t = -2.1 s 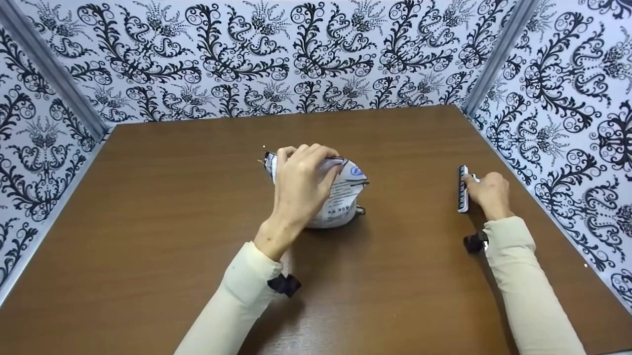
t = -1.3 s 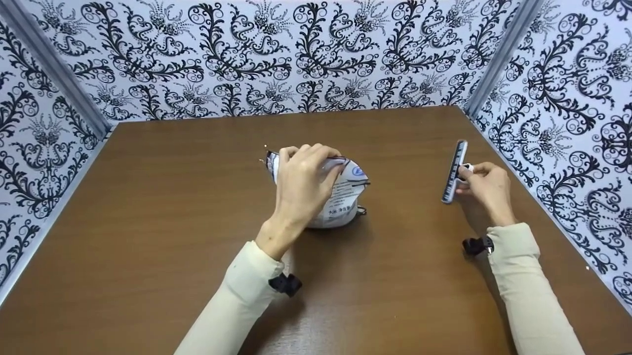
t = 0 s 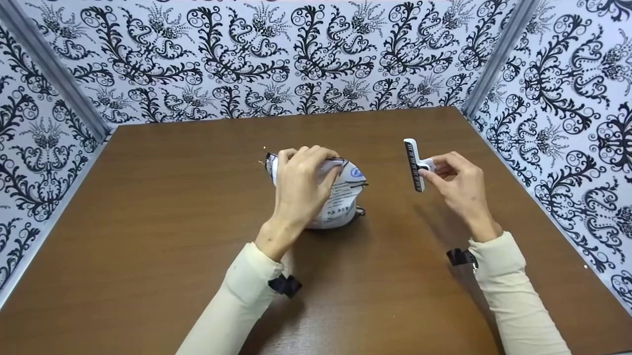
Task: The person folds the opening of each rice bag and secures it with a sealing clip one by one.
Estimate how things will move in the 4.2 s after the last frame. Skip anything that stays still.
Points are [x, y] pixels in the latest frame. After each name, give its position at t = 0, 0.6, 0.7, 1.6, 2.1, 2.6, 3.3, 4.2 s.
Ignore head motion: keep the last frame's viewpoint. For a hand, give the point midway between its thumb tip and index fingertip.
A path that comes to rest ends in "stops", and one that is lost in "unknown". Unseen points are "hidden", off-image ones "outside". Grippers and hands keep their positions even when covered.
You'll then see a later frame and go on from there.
white and black sealing clip: [416, 165] [404, 174] [402, 176] [385, 196] [382, 196] [381, 194] stops
right hand: [425, 171] [415, 180] [412, 183] [396, 202] [393, 202] [390, 200] [388, 195] [390, 194]

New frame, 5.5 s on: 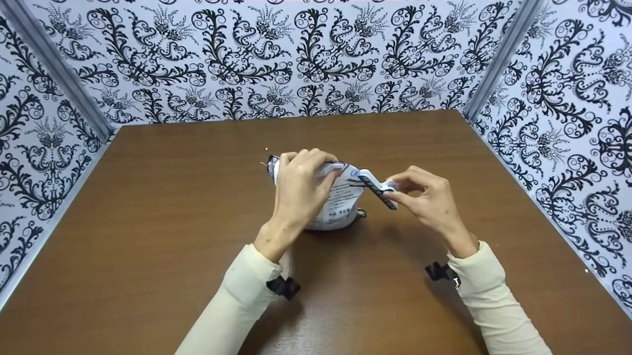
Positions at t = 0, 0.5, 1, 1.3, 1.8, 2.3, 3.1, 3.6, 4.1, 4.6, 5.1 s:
white and black sealing clip: [379, 188] [378, 188] [377, 187] [377, 187] [377, 186] [376, 185] [373, 183] [372, 183] [371, 182] stops
right hand: [387, 193] [387, 192] [386, 191] [386, 190] [387, 189] [386, 188] [384, 187] [384, 186] [382, 185] stops

